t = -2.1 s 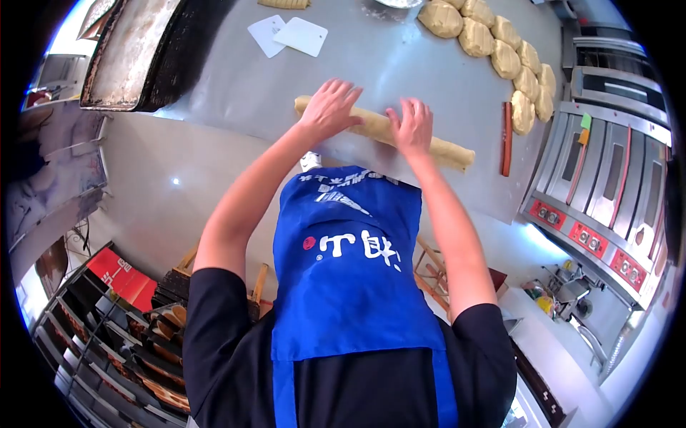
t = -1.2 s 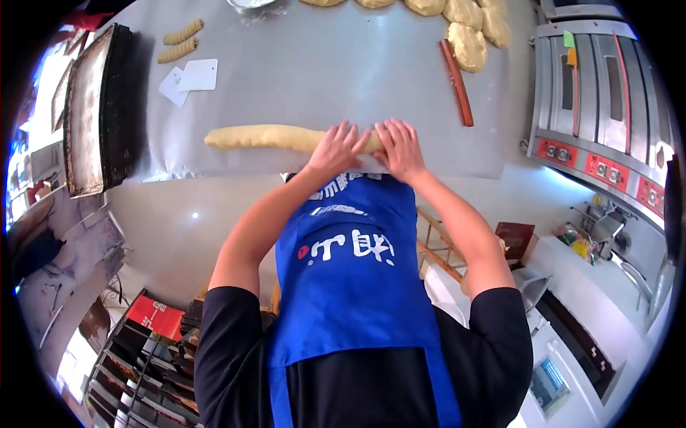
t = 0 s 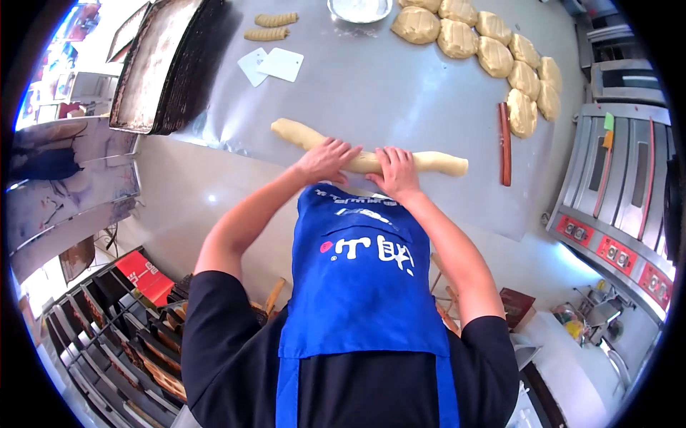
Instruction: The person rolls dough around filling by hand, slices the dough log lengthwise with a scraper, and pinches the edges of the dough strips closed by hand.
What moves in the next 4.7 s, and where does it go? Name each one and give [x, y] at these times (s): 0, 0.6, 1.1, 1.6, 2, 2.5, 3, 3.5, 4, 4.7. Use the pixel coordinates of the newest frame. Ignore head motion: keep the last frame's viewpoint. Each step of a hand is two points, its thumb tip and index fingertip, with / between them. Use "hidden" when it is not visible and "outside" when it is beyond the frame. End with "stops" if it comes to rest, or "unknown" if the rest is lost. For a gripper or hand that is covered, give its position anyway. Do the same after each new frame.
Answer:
long yellow dough log: [367, 162] [367, 167] [368, 148] [367, 157] [371, 145] [367, 147] [362, 144] [360, 141] [373, 146] [374, 143]
left hand: [345, 188]/[359, 148] [306, 166]/[307, 140] [326, 147]/[323, 105] [377, 180]/[389, 148] [395, 162]/[390, 137] [423, 167]/[426, 144] [376, 161]/[381, 130] [349, 150]/[347, 125] [331, 152]/[336, 112] [299, 145]/[300, 107]
right hand: [366, 174]/[377, 147] [324, 168]/[334, 141] [358, 122]/[378, 103] [404, 180]/[429, 161] [418, 162]/[438, 144] [444, 169]/[456, 146] [437, 168]/[458, 141] [428, 155]/[453, 133] [336, 145]/[346, 115] [331, 146]/[341, 109]

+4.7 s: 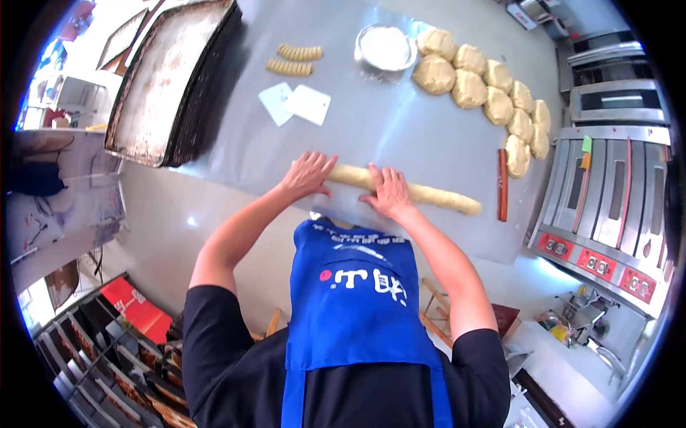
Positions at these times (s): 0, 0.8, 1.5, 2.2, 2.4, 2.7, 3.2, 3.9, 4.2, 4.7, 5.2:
left hand: [329, 192]/[332, 154] [261, 175]/[270, 163] [203, 216]/[221, 207] [341, 78]/[346, 77] [421, 93]/[426, 100] [472, 174]/[461, 165] [452, 215]/[458, 195] [435, 213]/[440, 192] [415, 207]/[417, 185] [398, 201]/[401, 178] [378, 195]/[380, 157]
right hand: [361, 195]/[373, 160] [431, 168]/[446, 153] [357, 47]/[380, 34] [409, 99]/[385, 89] [427, 107]/[423, 98] [471, 164]/[470, 160] [461, 213]/[468, 197] [466, 211]/[473, 192] [456, 182]/[473, 170] [434, 177]/[451, 164] [399, 155]/[422, 140]

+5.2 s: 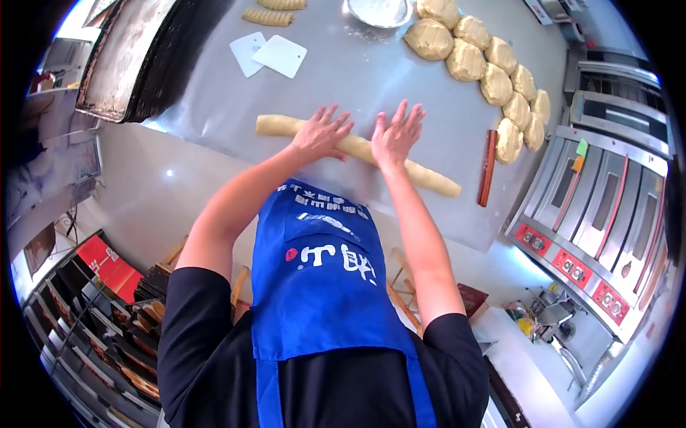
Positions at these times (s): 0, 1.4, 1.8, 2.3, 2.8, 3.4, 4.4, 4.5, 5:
left hand: [346, 159]/[353, 118] [217, 119]/[235, 109] [186, 162]/[213, 149] [190, 151]/[217, 144] [268, 103]/[286, 109] [417, 182]/[423, 158] [446, 202]/[457, 175] [451, 208]/[465, 182] [449, 216]/[465, 190]
right hand: [375, 118]/[403, 105] [283, 100]/[310, 74] [249, 110]/[268, 76] [256, 114]/[283, 81] [361, 143]/[393, 128] [422, 189]/[444, 169] [480, 199]/[485, 186] [483, 201]/[487, 190] [478, 201]/[475, 184]

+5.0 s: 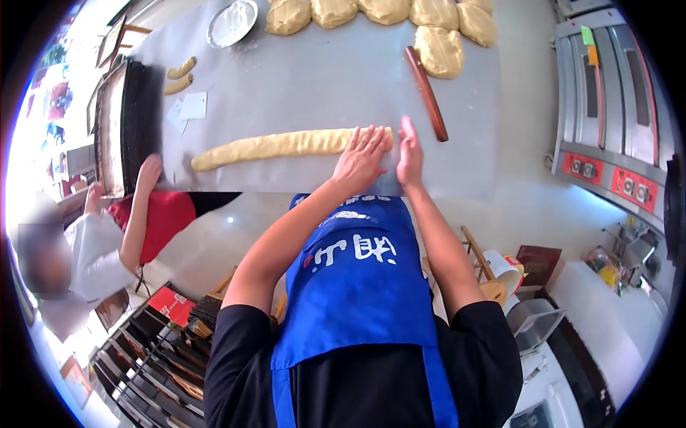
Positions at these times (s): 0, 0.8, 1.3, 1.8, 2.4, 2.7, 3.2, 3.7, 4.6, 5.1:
white plastic scraper with printed logo: [177, 116] [177, 116] [177, 116] [177, 116] [177, 116] [177, 116] [177, 116] [177, 116] [210, 109] [214, 111]
left hand: [387, 170]/[386, 132] [346, 155]/[333, 128] [212, 172]/[216, 173] [202, 161]/[194, 164] [216, 153]/[194, 146] [217, 149]/[196, 144] [344, 154]/[335, 118] [339, 154]/[325, 119] [204, 110]/[189, 118] [219, 116]/[201, 99]
right hand: [405, 136]/[404, 118] [347, 157]/[349, 126] [337, 144]/[339, 127] [274, 139]/[275, 124] [322, 138]/[324, 121] [346, 139]/[352, 116] [378, 144]/[394, 120] [372, 147]/[379, 126] [355, 142]/[355, 129] [334, 132]/[334, 119]

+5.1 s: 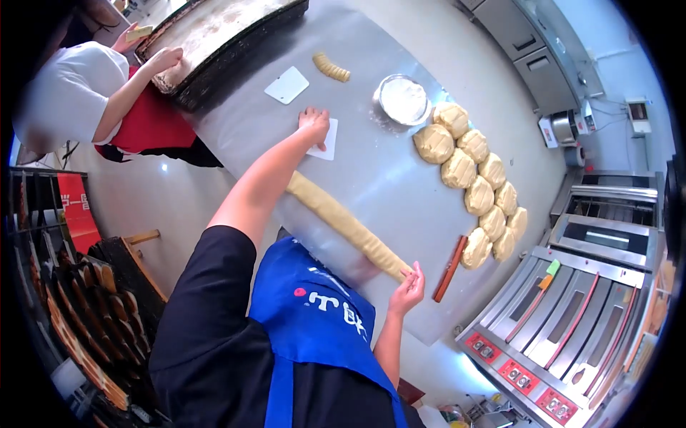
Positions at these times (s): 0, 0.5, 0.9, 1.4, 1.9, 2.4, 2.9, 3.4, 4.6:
long yellow dough log: [347, 225] [340, 219] [340, 219] [340, 219] [340, 219] [340, 219] [340, 219] [341, 217] [341, 212]
white plastic scraper with printed logo: [320, 138] [377, 176] [339, 177] [304, 145] [305, 117] stops
plain white plastic scraper: [286, 86] [286, 86] [286, 86] [286, 86] [288, 84] [282, 60] [335, 175] [379, 214] [286, 156]
left hand: [319, 147]/[320, 114] [362, 178]/[363, 177] [305, 177]/[311, 179] [273, 144]/[277, 145] [302, 92]/[289, 69] [285, 69]/[279, 60] [318, 164]/[313, 155] [280, 161]/[275, 156] [270, 164]/[266, 161]
right hand: [415, 272]/[418, 262] [378, 198]/[378, 189] [342, 182]/[337, 180] [336, 170]/[336, 166] [374, 214]/[372, 210] [387, 236]/[385, 232] [332, 184]/[337, 171] [382, 217]/[385, 215] [289, 158]/[297, 161]

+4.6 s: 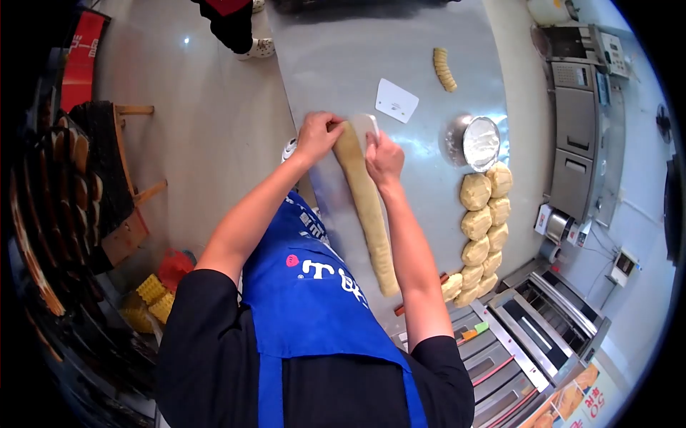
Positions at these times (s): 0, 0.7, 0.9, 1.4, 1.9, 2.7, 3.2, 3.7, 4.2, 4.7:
plain white plastic scraper: [364, 132] [352, 132] [350, 132] [348, 127] [344, 129] [360, 157] [356, 162] [370, 189] [366, 192] [372, 198]
left hand: [341, 127]/[338, 120] [337, 126]/[335, 123] [336, 126]/[335, 123] [338, 127]/[337, 125] [338, 130]/[337, 126] [350, 188]/[358, 171] [348, 188]/[357, 172] [356, 214]/[369, 205] [355, 216]/[365, 209] [362, 235]/[375, 227]
right hand: [367, 136]/[371, 142] [358, 138]/[366, 136] [356, 137]/[363, 134] [349, 129]/[356, 130] [343, 133]/[347, 135] [360, 159]/[366, 159] [352, 163]/[358, 164] [373, 187]/[377, 187] [363, 193]/[368, 196] [371, 192]/[375, 188]

